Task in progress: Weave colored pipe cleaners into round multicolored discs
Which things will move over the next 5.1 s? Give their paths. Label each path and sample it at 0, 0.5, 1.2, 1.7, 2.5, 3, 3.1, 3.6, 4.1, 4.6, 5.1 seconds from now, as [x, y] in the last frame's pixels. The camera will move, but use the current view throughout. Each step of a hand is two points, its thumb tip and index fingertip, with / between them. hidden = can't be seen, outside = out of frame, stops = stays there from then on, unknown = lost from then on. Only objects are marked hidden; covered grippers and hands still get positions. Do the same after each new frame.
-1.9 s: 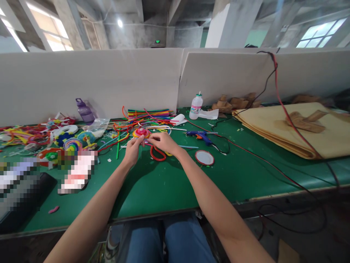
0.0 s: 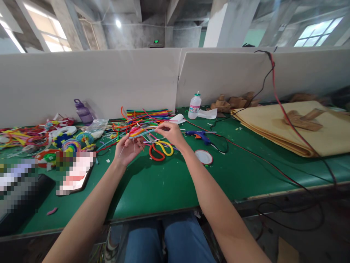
multicolored woven pipe cleaner disc: [136, 133] [136, 135] [128, 131] [139, 147] [145, 167] [155, 174] [156, 172] [158, 169] [160, 170] [160, 165] [139, 137]
left hand: [130, 132]/[125, 147] [129, 134]/[124, 151] [120, 131]/[119, 147] [132, 140]/[121, 156] [134, 169]/[128, 175] [147, 179]/[138, 188] [150, 177]/[140, 187] [154, 173]/[144, 181] [154, 173]/[146, 179] [156, 167]/[148, 175] [148, 142]/[148, 146]
right hand: [155, 129]/[156, 131] [152, 131]/[156, 132] [148, 134]/[155, 135] [152, 139]/[154, 138] [147, 155]/[147, 155] [146, 153]/[143, 154] [145, 151]/[142, 153] [141, 151]/[141, 150] [140, 155]/[144, 152] [137, 151]/[139, 150] [140, 139]/[142, 140]

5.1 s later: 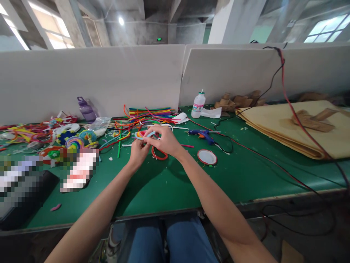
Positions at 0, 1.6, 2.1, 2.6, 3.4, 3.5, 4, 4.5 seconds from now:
multicolored woven pipe cleaner disc: [142, 135] [135, 132] [134, 133] [134, 133] [137, 132] [140, 130] [151, 125] [151, 129]
left hand: [151, 141]/[151, 145] [139, 134]/[143, 146] [139, 134]/[143, 146] [141, 138]/[147, 138] [143, 138]/[148, 140] [143, 138]/[150, 138] [130, 130]/[128, 128] [154, 144]/[143, 123]
right hand: [143, 138]/[145, 139] [151, 137]/[141, 134] [147, 138]/[143, 133] [146, 137]/[145, 139] [149, 135]/[148, 139] [152, 132]/[150, 136] [159, 128]/[162, 129] [160, 132]/[165, 133]

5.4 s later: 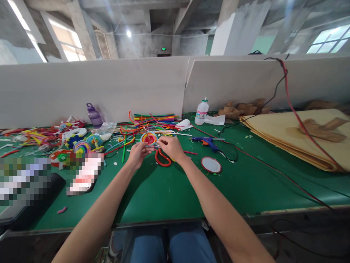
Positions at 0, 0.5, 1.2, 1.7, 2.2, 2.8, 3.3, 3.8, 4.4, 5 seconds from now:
multicolored woven pipe cleaner disc: [149, 140] [151, 139] [147, 140] [154, 133] [154, 142] [150, 142] [152, 141] [154, 138] [149, 142] [149, 145]
left hand: [148, 143]/[148, 143] [144, 137]/[141, 132] [143, 135]/[145, 139] [138, 136]/[137, 133] [147, 145]/[157, 136] [148, 146]/[151, 136] [155, 144]/[152, 131] [145, 141]/[153, 137] [155, 146]/[153, 142] [154, 146]/[152, 145]
right hand: [158, 141]/[158, 145] [160, 140]/[161, 143] [156, 143]/[158, 146] [164, 134]/[166, 137] [162, 141]/[165, 144] [158, 140]/[156, 143] [157, 139]/[155, 139] [163, 136]/[162, 140] [159, 140]/[157, 143] [161, 135]/[161, 137]

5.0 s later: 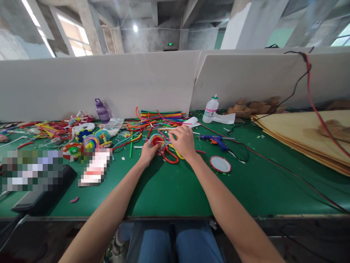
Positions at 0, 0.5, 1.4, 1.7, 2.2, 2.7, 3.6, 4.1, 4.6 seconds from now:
multicolored woven pipe cleaner disc: [157, 142] [161, 144] [162, 146] [162, 147] [164, 146] [165, 145] [157, 139] stops
left hand: [161, 143]/[160, 142] [165, 146]/[164, 144] [166, 150]/[165, 144] [166, 150]/[166, 145] [167, 149]/[165, 139] [166, 147]/[164, 136] [165, 143]/[164, 141] [161, 140]/[160, 138] [160, 140]/[159, 136]
right hand: [170, 133]/[169, 134] [167, 137]/[167, 142] [168, 140]/[167, 143] [167, 141]/[166, 143] [170, 140]/[170, 143] [171, 139]/[171, 142] [166, 139]/[165, 143] stops

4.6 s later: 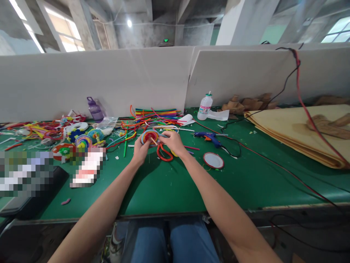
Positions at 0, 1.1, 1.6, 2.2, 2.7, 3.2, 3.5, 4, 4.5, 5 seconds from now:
multicolored woven pipe cleaner disc: [150, 137] [135, 134] [137, 135] [133, 134] [136, 135] [138, 135] [138, 136] [137, 136] [140, 137] [142, 137]
scissors with red and yellow handles: [165, 149] [165, 149] [163, 145] [162, 134] [154, 136] [154, 136] [154, 136] [155, 136] [157, 139] [158, 139]
left hand: [154, 137]/[153, 133] [141, 132]/[139, 131] [143, 132]/[141, 133] [136, 133]/[137, 132] [137, 135]/[138, 134] [139, 136]/[140, 136] [137, 136]/[137, 136] [138, 136]/[139, 134] [141, 136]/[142, 136] [142, 137]/[143, 137]
right hand: [159, 137]/[159, 141] [167, 130]/[167, 134] [164, 146]/[166, 143] [159, 139]/[166, 124] [153, 147]/[156, 124] [154, 145]/[155, 127] [156, 143]/[155, 128] [157, 141]/[155, 127] [158, 141]/[155, 130] [158, 143]/[156, 133]

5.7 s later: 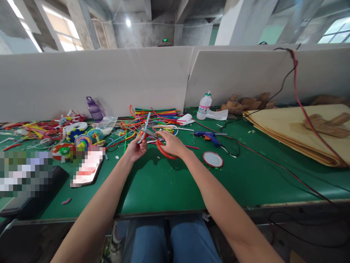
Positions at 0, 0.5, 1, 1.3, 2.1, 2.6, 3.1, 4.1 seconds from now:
multicolored woven pipe cleaner disc: [141, 137] [142, 135] [143, 137] [142, 136] [136, 132] [146, 135] [152, 139] [151, 139]
scissors with red and yellow handles: [157, 139] [160, 139] [159, 138] [159, 138] [161, 137] [168, 145] [173, 153] [173, 153]
left hand: [142, 136]/[143, 137] [147, 135]/[145, 138] [146, 134]/[145, 137] [144, 135]/[145, 136] [140, 132]/[138, 133] [151, 135]/[150, 136] [157, 140]/[155, 141] [157, 139]/[155, 140]
right hand: [158, 142]/[154, 135] [160, 140]/[156, 131] [158, 141]/[156, 134] [158, 142]/[156, 135] [162, 138]/[158, 131] [169, 150]/[166, 137] [164, 133]/[161, 132] [161, 138]/[162, 138]

